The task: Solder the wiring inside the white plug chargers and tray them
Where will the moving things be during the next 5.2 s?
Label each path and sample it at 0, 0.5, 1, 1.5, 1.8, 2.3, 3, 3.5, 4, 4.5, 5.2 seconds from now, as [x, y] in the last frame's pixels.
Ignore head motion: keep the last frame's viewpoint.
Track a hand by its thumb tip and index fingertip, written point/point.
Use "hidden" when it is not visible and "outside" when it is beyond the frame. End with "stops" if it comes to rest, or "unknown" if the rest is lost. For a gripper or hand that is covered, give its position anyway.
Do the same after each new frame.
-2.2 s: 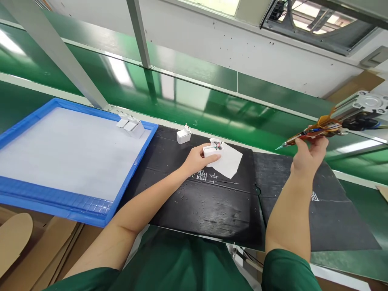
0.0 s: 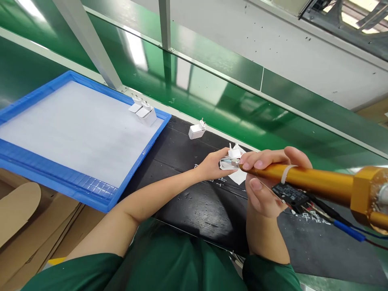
white plug charger: [230, 161] [229, 161] [226, 153] [230, 158] [231, 164] [228, 173] [230, 170] [237, 171] [235, 172] [230, 167] [203, 136]
gold soldering tool with nozzle: [346, 190] [337, 185] [343, 171] [383, 169] stops
left hand: [237, 170]/[234, 160] [237, 170]/[234, 158] [229, 159]/[232, 146] [239, 169]/[237, 159] [240, 175]/[241, 160] [237, 167]/[239, 157] [231, 168]/[238, 154] [239, 171]/[238, 161] [240, 175]/[242, 165] [229, 173]/[235, 161] [206, 140]/[208, 126]
right hand: [253, 177]/[291, 149] [254, 181]/[294, 143] [277, 167]/[313, 140] [284, 184]/[338, 181] [237, 175]/[237, 162] [227, 181]/[229, 167] [228, 179]/[232, 168] [232, 178]/[238, 168] [230, 179]/[237, 167] [229, 175]/[234, 160] [229, 174]/[230, 161]

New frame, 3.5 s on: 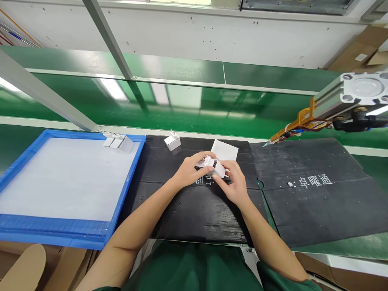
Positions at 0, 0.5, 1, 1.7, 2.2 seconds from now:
white plug charger: [215, 167] [214, 168] [211, 165] [181, 144] [177, 143]
white plug charger: [173, 142] [173, 142] [173, 142] [173, 138] [165, 138]
left hand: [214, 166]/[214, 157] [216, 170]/[219, 159] [212, 171]/[215, 157] [185, 147]/[183, 134] [157, 124]/[170, 118]
right hand: [214, 174]/[216, 163] [213, 176]/[214, 163] [212, 172]/[212, 157] [213, 172]/[210, 159] [212, 173]/[207, 162]

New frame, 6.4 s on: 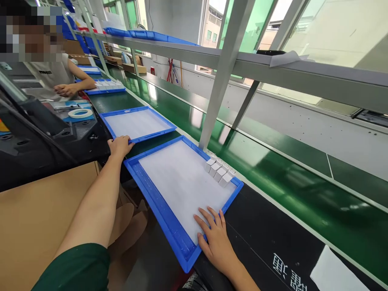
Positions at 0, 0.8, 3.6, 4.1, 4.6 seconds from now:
blue tray with white liner: [183, 188] [162, 142] [118, 103] stops
blue tray with white liner: [137, 124] [71, 136] [150, 145] [203, 192] [236, 216]
left hand: [134, 142]/[130, 142] outside [152, 172]/[150, 165] [194, 233]/[196, 218] [331, 290]/[332, 280]
right hand: [201, 233]/[191, 217] [161, 158]/[162, 148] unknown

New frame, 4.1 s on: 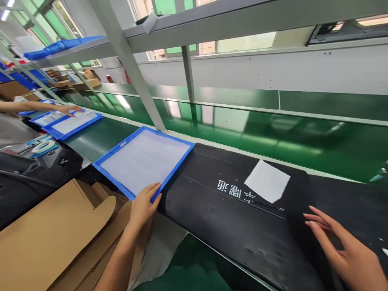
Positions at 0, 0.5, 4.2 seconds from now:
left hand: [157, 193]/[160, 184] [246, 185]/[252, 179] unknown

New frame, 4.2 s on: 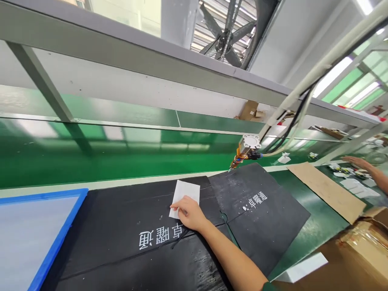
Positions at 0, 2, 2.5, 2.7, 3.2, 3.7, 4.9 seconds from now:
white tissue: [186, 196] [184, 201] [185, 209] [183, 209] [183, 207] [185, 202] [186, 201]
right hand: [180, 211]/[169, 209] [179, 217]/[170, 222] [188, 221]/[180, 223] [191, 223]/[182, 223] [184, 214]/[174, 213] [176, 217]/[166, 215] [189, 209]/[179, 203]

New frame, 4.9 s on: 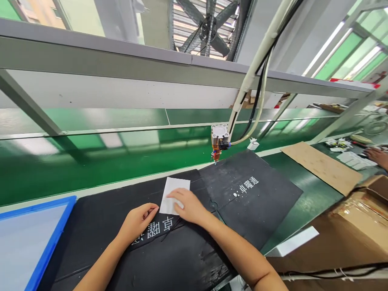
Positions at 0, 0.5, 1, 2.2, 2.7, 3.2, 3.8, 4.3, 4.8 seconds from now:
black mat with white characters: [149, 238] [149, 238] [149, 238] [149, 251] [178, 233] [173, 235] stops
black mat with white characters: [249, 196] [259, 209] [256, 204] [262, 197] stops
white tissue: [175, 195] [176, 196] [176, 196] [176, 196] [176, 196] [194, 188] [193, 187] [187, 188] [181, 192]
white plug charger: [253, 145] [253, 145] [253, 145] [253, 145] [253, 145] [253, 145] [253, 145] [253, 145] [198, 155]
left hand: [157, 209]/[159, 210] [157, 210]/[158, 211] [158, 211]/[159, 212] [153, 201]/[154, 194] [173, 200]/[174, 188] [165, 200]/[168, 193] [166, 202]/[170, 195] stops
right hand: [179, 202]/[169, 198] [248, 207]/[253, 198] [251, 198]/[249, 193] [220, 223]/[217, 218] [236, 213]/[232, 206] [191, 200]/[189, 204] [176, 208]/[169, 206] [186, 192]/[183, 175] [194, 151]/[196, 150]

